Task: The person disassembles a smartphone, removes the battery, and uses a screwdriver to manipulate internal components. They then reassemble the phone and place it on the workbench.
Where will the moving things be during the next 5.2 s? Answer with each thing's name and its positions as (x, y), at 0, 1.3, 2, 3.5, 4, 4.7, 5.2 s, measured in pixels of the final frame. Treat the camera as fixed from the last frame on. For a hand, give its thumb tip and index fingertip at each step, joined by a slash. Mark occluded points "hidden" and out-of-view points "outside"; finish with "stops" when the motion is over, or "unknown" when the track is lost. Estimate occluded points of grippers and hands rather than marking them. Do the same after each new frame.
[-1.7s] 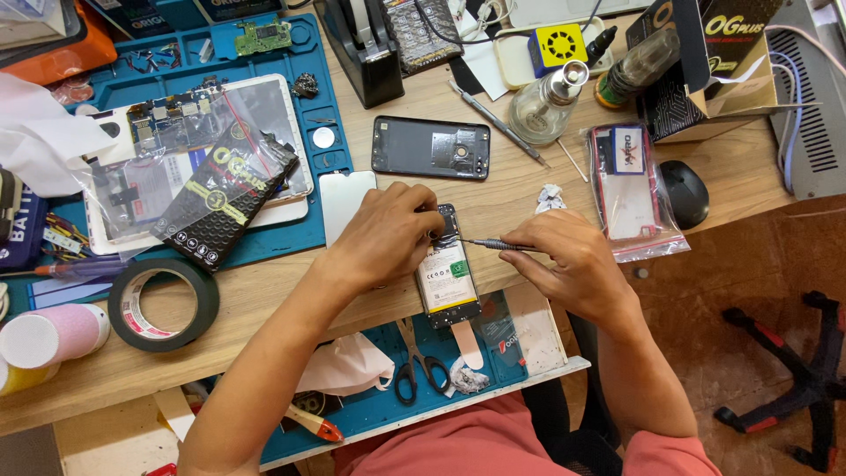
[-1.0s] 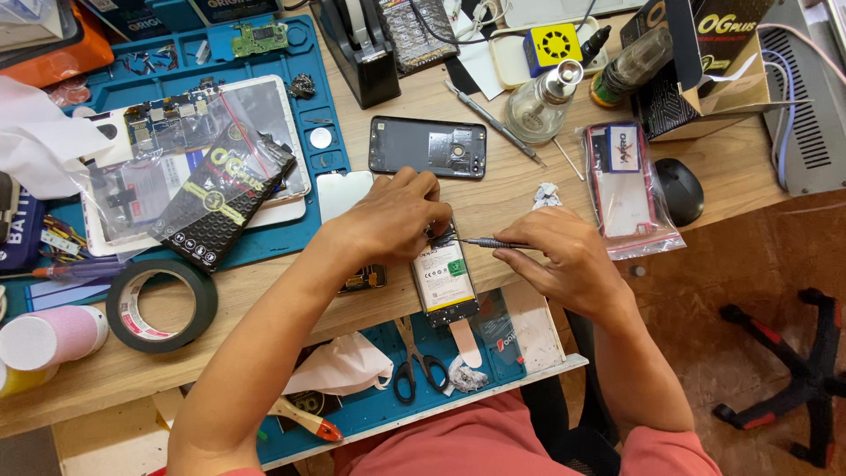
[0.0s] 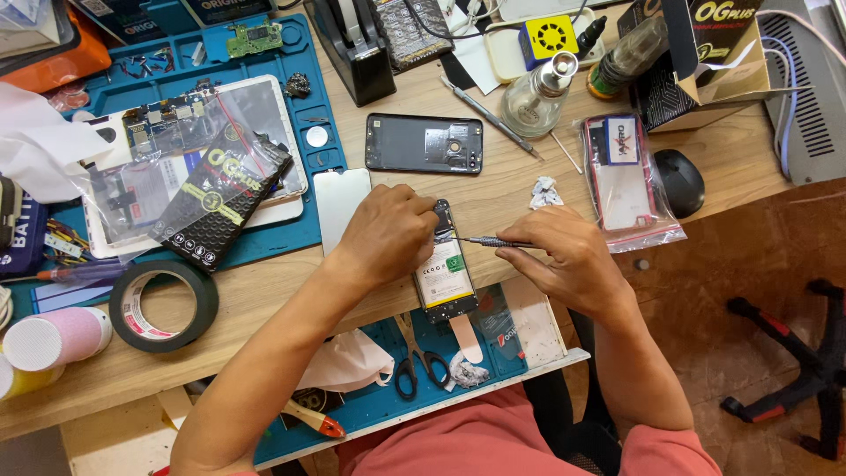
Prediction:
silver precision screwdriver with red cap: (502, 242) (497, 238) (504, 243) (515, 248) (516, 248) (523, 250) (529, 248)
left hand: (430, 235)/(425, 232) (416, 232)/(433, 225) (411, 246)/(428, 232) (430, 233)/(430, 225) stops
right hand: (498, 249)/(495, 240) (493, 242)/(489, 236) (505, 248)/(501, 242) (517, 252)/(513, 246) (519, 252)/(515, 243) (523, 253)/(519, 247) (529, 253)/(527, 244)

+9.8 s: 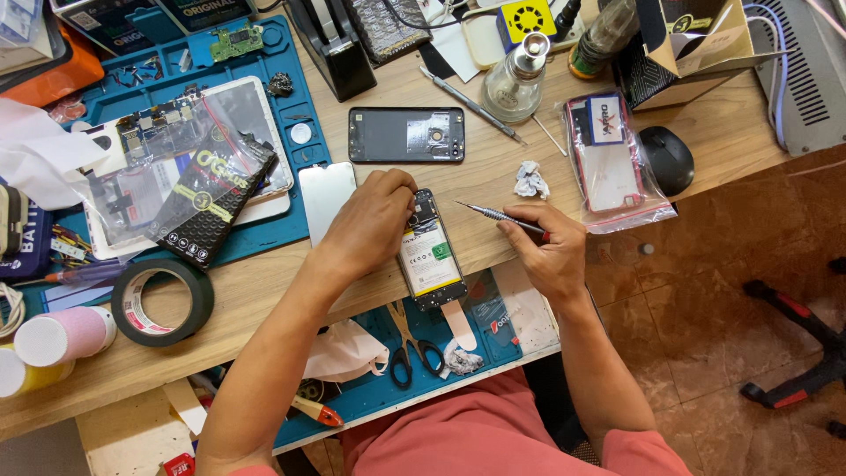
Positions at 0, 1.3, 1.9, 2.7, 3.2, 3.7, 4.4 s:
silver precision screwdriver with red cap: (504, 218) (502, 220) (502, 220) (502, 220) (500, 219) (499, 216) (489, 208)
left hand: (407, 212)/(408, 216) (400, 238)/(416, 217) (432, 254)/(414, 219) (435, 265)/(410, 227) (333, 286)/(313, 268) stops
right hand: (499, 220)/(504, 209) (501, 222)/(505, 210) (500, 221)/(504, 209) (500, 222)/(507, 211) (502, 225)/(507, 213) (495, 217)/(502, 208) (501, 228)/(478, 181)

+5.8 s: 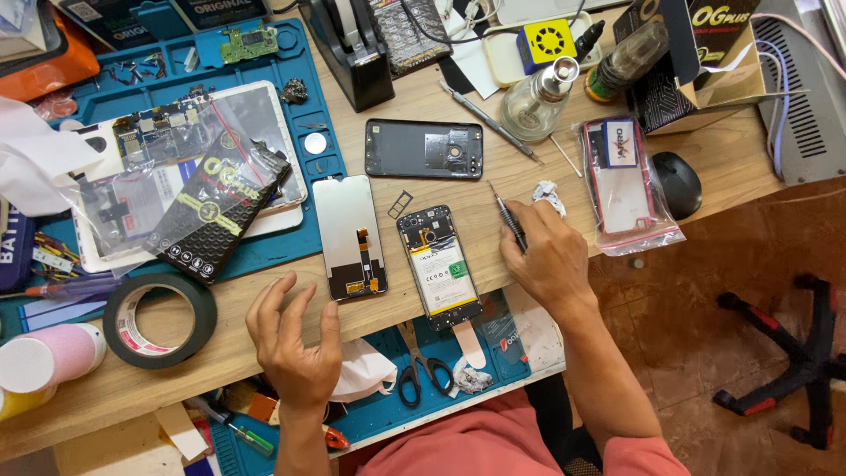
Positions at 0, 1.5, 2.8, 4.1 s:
opened smartphone with exposed battery: (439, 267) (437, 282) (420, 300) (422, 306)
left hand: (327, 302)/(315, 287) (422, 345)/(425, 342) (418, 305)/(418, 274) (415, 305)/(420, 276)
right hand: (507, 227)/(508, 202) (442, 325)/(466, 263) (425, 266)/(417, 254) (427, 267)/(429, 261)

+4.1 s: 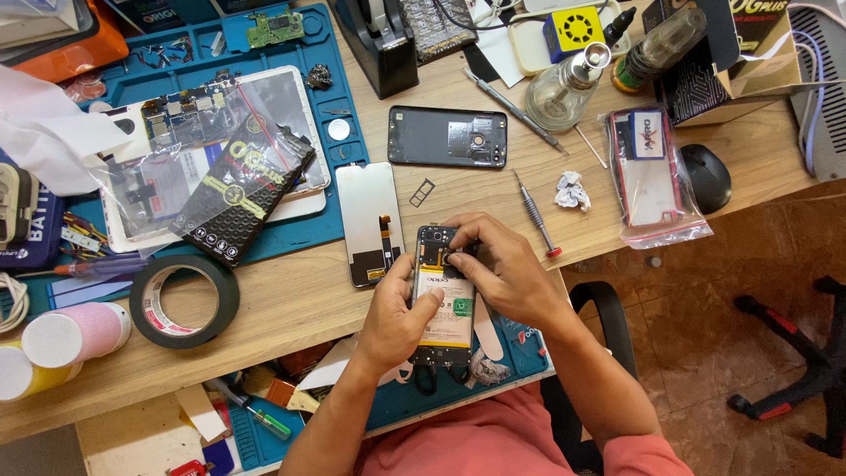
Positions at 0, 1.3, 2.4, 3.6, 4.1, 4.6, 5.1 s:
right hand: (454, 255)/(455, 249) (452, 266)/(454, 259) (451, 264)/(453, 257) (452, 271)/(458, 260) (447, 265)/(444, 261) (485, 235)/(476, 222) (511, 251)/(519, 236)

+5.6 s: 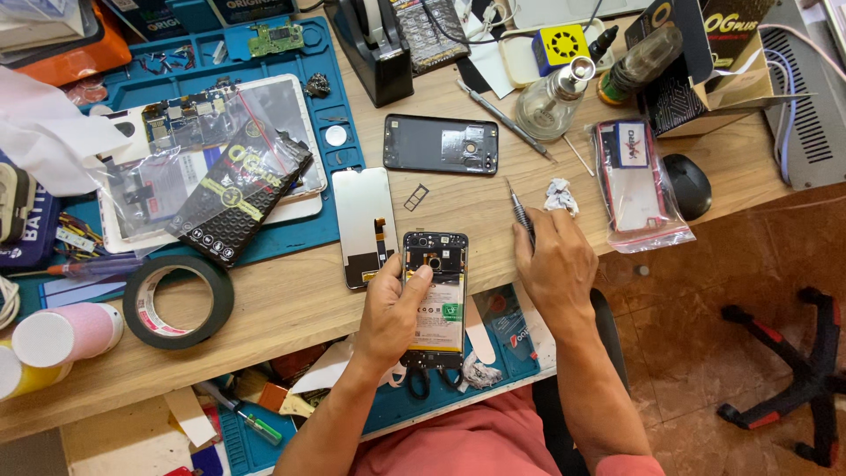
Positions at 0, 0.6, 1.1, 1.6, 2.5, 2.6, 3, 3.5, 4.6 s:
silver precision screwdriver with red cap: (522, 217) (510, 276) (486, 278) (472, 278) (459, 276) (462, 275) (463, 276) (464, 278) (525, 197)
left hand: (427, 267)/(437, 266) (426, 264)/(438, 265) (427, 263)/(437, 264) (427, 266)/(435, 269) (431, 268)/(438, 280) stops
right hand: (516, 223)/(528, 211) (513, 280)/(515, 281) (488, 276)/(489, 282) (479, 281)/(486, 283) (470, 283)/(481, 273) (466, 273)/(491, 275) (469, 287)/(481, 267) (468, 288)/(481, 268) (527, 207)/(526, 202)

